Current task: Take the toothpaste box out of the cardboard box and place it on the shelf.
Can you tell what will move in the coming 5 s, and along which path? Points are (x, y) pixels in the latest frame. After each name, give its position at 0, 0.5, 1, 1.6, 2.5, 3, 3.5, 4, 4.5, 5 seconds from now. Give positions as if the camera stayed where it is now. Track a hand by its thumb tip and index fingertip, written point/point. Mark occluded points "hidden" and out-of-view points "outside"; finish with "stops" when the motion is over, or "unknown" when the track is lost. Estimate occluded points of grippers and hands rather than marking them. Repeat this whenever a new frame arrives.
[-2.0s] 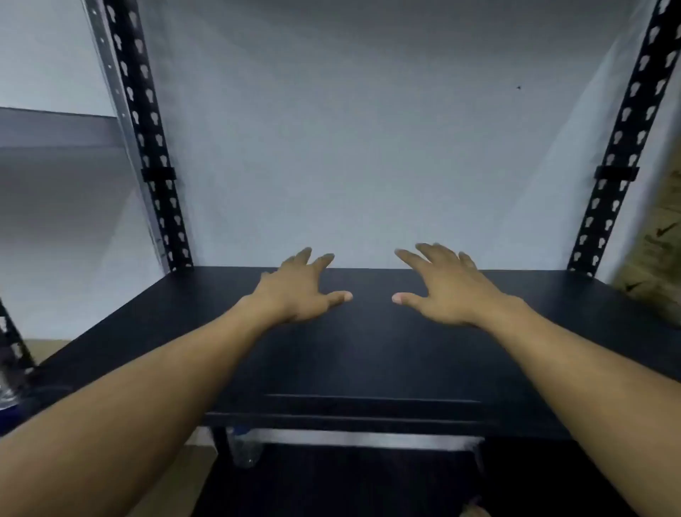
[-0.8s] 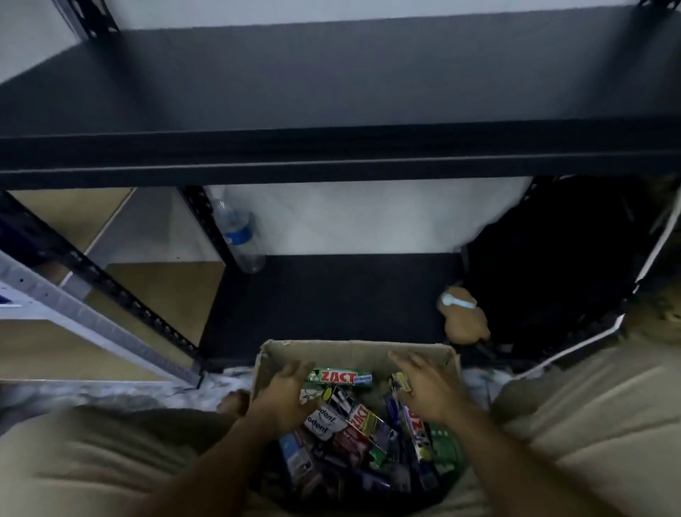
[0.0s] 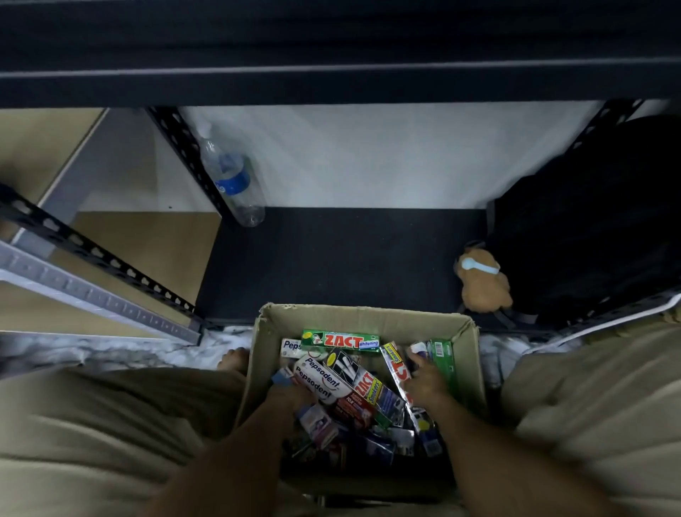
Pepsodent toothpaste box with blue side: (304, 405) (306, 392) (314, 370) (342, 353) (309, 312) (14, 261) hidden outside outside outside
silver Zact Smokers toothpaste box: (408, 392) (403, 385) (390, 398) (396, 404) (458, 296) hidden outside outside outside outside
right hand: (403, 388)/(406, 360) (405, 400)/(404, 376) (386, 404)/(391, 395) (402, 413)/(389, 386) (460, 314)/(457, 256) unknown

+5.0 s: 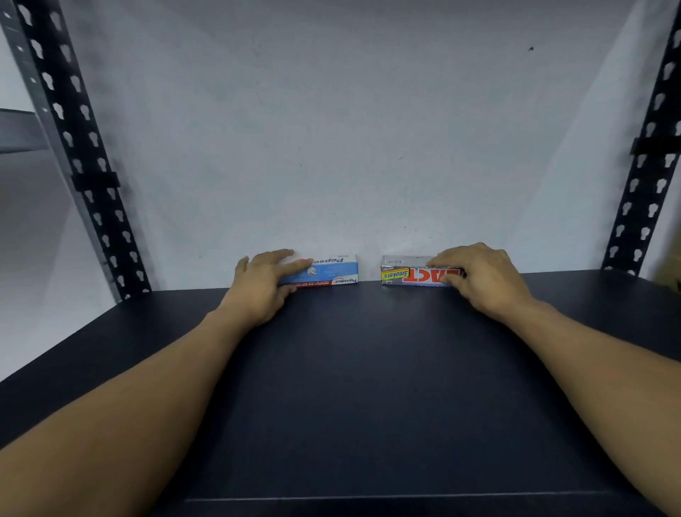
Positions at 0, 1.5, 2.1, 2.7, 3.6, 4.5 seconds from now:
left hand: (293, 283)/(307, 257) outside outside outside outside outside
right hand: (445, 278)/(431, 262) outside outside outside outside outside

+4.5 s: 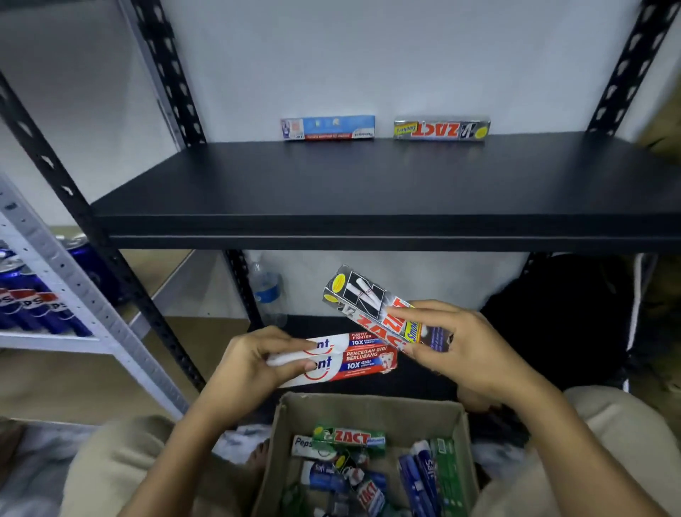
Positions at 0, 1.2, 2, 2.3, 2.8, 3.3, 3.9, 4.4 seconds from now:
white and red Pepsodent toothpaste box: (333, 358) (243, 164) (224, 135) (222, 135) (220, 133) (205, 143) stops
silver Zact Smokers toothpaste box: (385, 314) (354, 161) (302, 142) (287, 141) stops
left hand: (310, 367)/(314, 346) (226, 169)/(225, 156) (208, 136)/(202, 131) (201, 135)/(197, 127) (209, 137)/(200, 121) (266, 161)/(253, 135) (314, 319)/(298, 262) (335, 466)/(331, 417)
right hand: (407, 350)/(390, 311) (370, 160)/(354, 143) (316, 134)/(301, 127) (302, 135)/(288, 126) (303, 139)/(296, 122) (306, 174)/(304, 148) (357, 346)/(349, 298) (390, 476)/(375, 434)

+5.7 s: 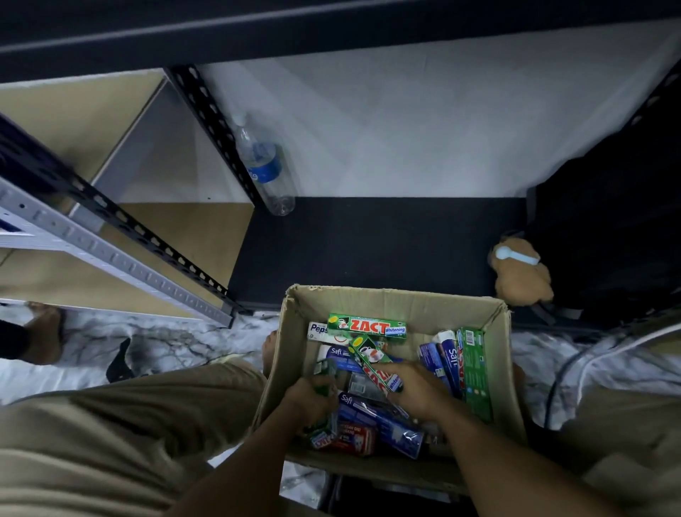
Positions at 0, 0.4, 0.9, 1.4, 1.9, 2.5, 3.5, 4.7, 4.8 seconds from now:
green Zact Whitening toothpaste box: (323, 410) (334, 351) (340, 343) (318, 256) hidden outside outside outside outside
green Zact Whitening toothpaste box: (378, 371) (384, 337) (427, 313) hidden hidden outside outside outside outside
left hand: (339, 406)/(340, 386) (337, 374)/(343, 335) (337, 349)/(356, 306) (298, 268)/(346, 188) unknown
right hand: (388, 395)/(371, 358) (395, 357)/(379, 318) (436, 325)/(422, 269) unknown

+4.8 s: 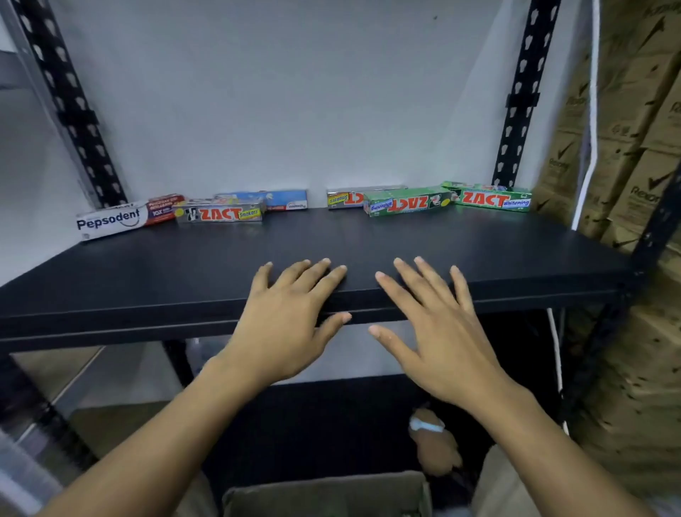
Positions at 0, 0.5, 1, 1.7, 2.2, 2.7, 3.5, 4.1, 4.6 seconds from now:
white and red Pepsodent toothpaste box: outside outside outside outside outside outside (245, 508) (214, 457) (146, 385)
green Zact Whitening toothpaste box: outside outside outside outside outside outside (323, 495) (317, 417) (285, 308)
left hand: (348, 310)/(341, 262) (313, 487)/(317, 424) outside outside outside outside outside/(238, 493) (205, 464)/(213, 431) (133, 394)/(143, 359)
right hand: (374, 323)/(381, 270) (362, 501)/(357, 443) outside outside outside outside outside/(327, 493) (355, 439)/(336, 411) (338, 326)/(311, 298)

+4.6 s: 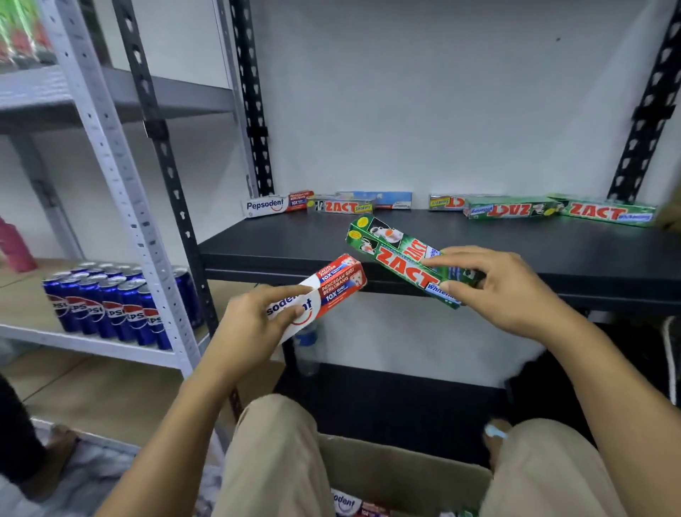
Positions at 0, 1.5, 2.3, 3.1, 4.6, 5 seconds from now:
white and red Pepsodent toothpaste box: (316, 296) (401, 206) (414, 204) (407, 205) hidden hidden
green Zact Whitening toothpaste box: (410, 261) (429, 178) (429, 178) (429, 178) hidden hidden
left hand: (300, 307)/(305, 288) (390, 215)/(398, 203) (393, 211)/(394, 191) (370, 269)/(362, 241) outside outside
right hand: (443, 286)/(425, 261) (453, 192)/(446, 182) (440, 215)/(439, 196) (398, 285)/(401, 251) outside outside

